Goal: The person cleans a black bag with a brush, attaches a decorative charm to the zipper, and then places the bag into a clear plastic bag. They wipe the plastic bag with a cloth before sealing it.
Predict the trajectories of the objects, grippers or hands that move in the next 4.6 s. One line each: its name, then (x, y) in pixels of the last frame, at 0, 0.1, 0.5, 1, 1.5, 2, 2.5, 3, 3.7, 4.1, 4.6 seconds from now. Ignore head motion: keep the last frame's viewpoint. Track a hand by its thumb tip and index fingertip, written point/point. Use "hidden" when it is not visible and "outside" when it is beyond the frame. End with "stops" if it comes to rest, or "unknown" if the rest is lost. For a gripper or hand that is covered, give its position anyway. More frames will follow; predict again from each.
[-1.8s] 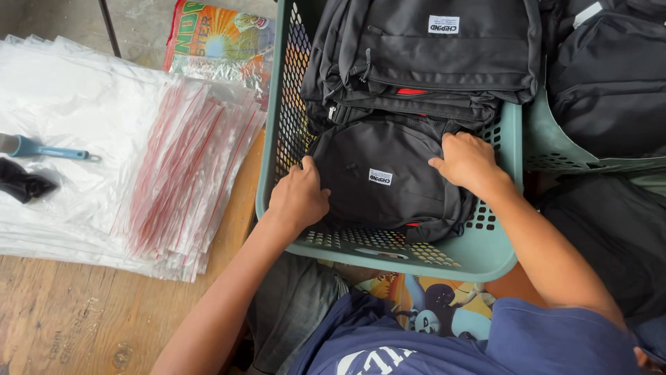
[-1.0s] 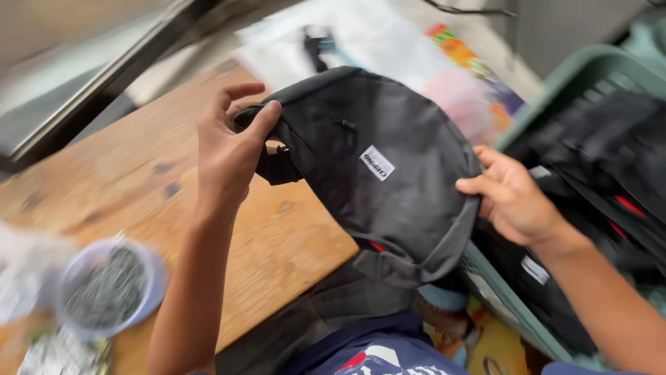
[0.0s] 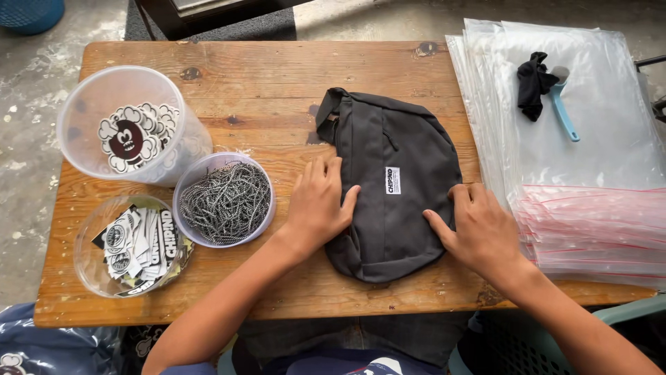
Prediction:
light blue brush: (562, 104) (562, 104) (562, 104) (563, 101) (589, 82) (389, 182) (387, 227) (387, 206) (382, 239) (381, 169) (377, 151)
left hand: (356, 192)/(338, 160) (360, 202)/(345, 165) (353, 213)/(364, 183) (365, 214)/(371, 178) (353, 215)/(359, 182) (343, 224)/(346, 186) (341, 220)/(347, 187) (336, 254)/(341, 243) (351, 218)/(346, 219) (347, 214)/(349, 173) (338, 203)/(346, 174)
right hand: (430, 213)/(456, 197) (428, 209)/(455, 195) (438, 193)/(461, 188) (558, 119)/(577, 115) (602, 102)/(610, 97) (401, 197)/(393, 179) (397, 230)/(389, 226) (396, 215)/(386, 208) (390, 244)/(385, 239) (388, 169)/(380, 165) (380, 148)/(373, 149)

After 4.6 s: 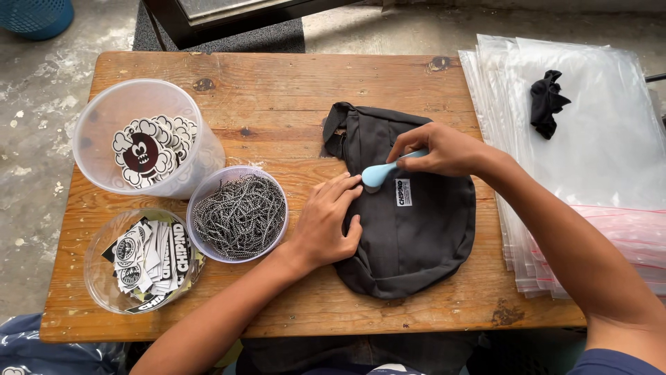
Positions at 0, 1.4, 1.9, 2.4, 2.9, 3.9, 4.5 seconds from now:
black sling bag with white label: (404, 200) (415, 205) (416, 205) (419, 207) stops
light blue brush: (394, 167) (455, 248) (453, 236) (435, 261) (426, 162) (491, 167) (454, 305)
left hand: (355, 218)/(363, 189) (380, 221)/(379, 198) (404, 243)/(384, 240) (389, 237)/(381, 246) (389, 237)/(379, 244) (397, 234)/(410, 198) (398, 234)/(412, 199)
right hand: (398, 165)/(390, 165) (468, 254)/(457, 247) (466, 239)/(456, 236) (447, 258)/(437, 261) (432, 169)/(430, 158) (498, 175)/(498, 170) (470, 309)/(454, 301)

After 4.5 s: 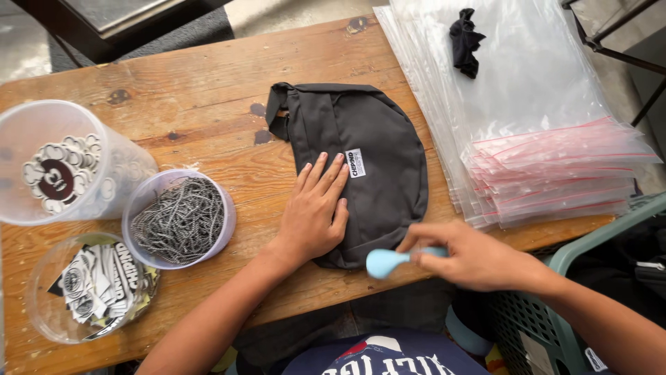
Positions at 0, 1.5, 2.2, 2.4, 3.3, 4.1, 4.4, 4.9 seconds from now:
light blue brush: (402, 258) (414, 160) (431, 199) (406, 252) (341, 109) (412, 226) (399, 217) (414, 159)
left hand: (342, 204)/(348, 166) (341, 202)/(344, 163) (341, 199)/(341, 162) (341, 199)/(342, 162) (340, 199)/(334, 164) (340, 200)/(337, 165) stops
right hand: (416, 258)/(401, 254) (415, 165)/(421, 161) (438, 222)/(423, 218) (422, 249)/(409, 244) (353, 119)/(345, 108) (427, 226)/(414, 226) (412, 218)/(399, 219) (423, 169)/(410, 154)

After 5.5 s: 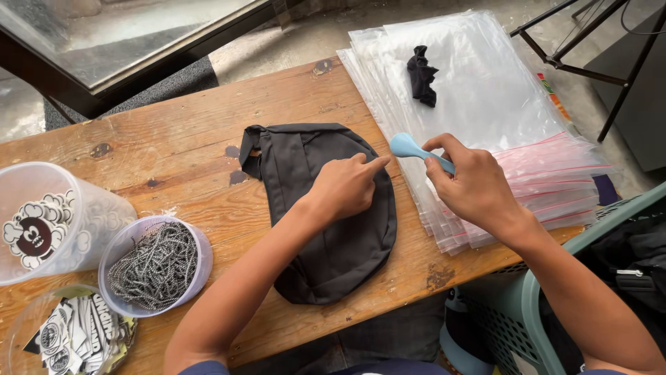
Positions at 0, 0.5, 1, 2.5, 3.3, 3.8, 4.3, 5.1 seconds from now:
black sling bag with white label: (327, 211) (327, 211) (323, 210) (316, 205) stops
light blue brush: (423, 154) (366, 125) (409, 231) (333, 127) (325, 167) (327, 166) (321, 192) (315, 205)
left hand: (366, 183)/(387, 158) (361, 170)/(370, 163) (356, 167)/(363, 163) (285, 244)/(305, 219) (283, 244)/(303, 221) (281, 246)/(300, 224) stops
right hand: (429, 160)/(425, 151) (375, 126)/(363, 119) (415, 237)/(401, 228) (342, 137)/(332, 126) (335, 173)/(330, 165) (338, 169)/(327, 164) (327, 191)/(319, 189) (329, 197)/(323, 201)

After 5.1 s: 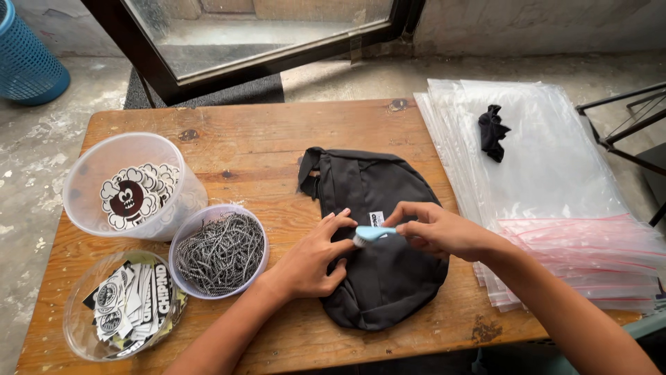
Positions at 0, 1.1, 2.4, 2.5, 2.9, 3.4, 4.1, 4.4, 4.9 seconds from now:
black sling bag with white label: (380, 235) (397, 186) (369, 235) (367, 235) (369, 238) (371, 230) (373, 232) stops
light blue brush: (383, 232) (522, 173) (395, 206) (397, 200) (359, 158) (367, 265) (386, 269) (400, 198) (401, 144)
left hand: (342, 266)/(359, 250) (327, 246)/(338, 197) (331, 206)/(318, 204) (330, 211)/(325, 194) (325, 214)/(328, 198) (326, 214)/(327, 198) (340, 228)/(333, 196) (355, 235)/(354, 202) (363, 246)/(361, 208)
right hand: (399, 228)/(391, 230) (483, 191)/(505, 193) (385, 217)/(409, 209) (387, 217)/(410, 202) (366, 168)/(364, 155) (375, 274)/(371, 269) (401, 279)/(393, 272) (411, 207)/(405, 197) (406, 155)/(404, 142)

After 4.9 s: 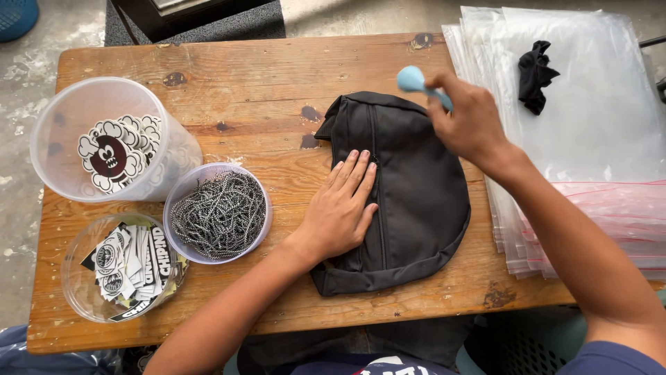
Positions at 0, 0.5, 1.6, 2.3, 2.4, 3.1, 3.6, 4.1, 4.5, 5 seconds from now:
light blue brush: (427, 89) (443, 124) (465, 268) (440, 267) (427, 272) (445, 248) (453, 150) (436, 95) (387, 109) (424, 265)
right hand: (431, 103)/(430, 86) (450, 135)/(443, 124) (478, 286)/(472, 275) (445, 282)/(441, 262) (433, 280)/(427, 262) (460, 261)/(450, 240) (465, 161)/(461, 146) (446, 110)/(437, 100) (392, 119)/(385, 106) (432, 283)/(421, 266)

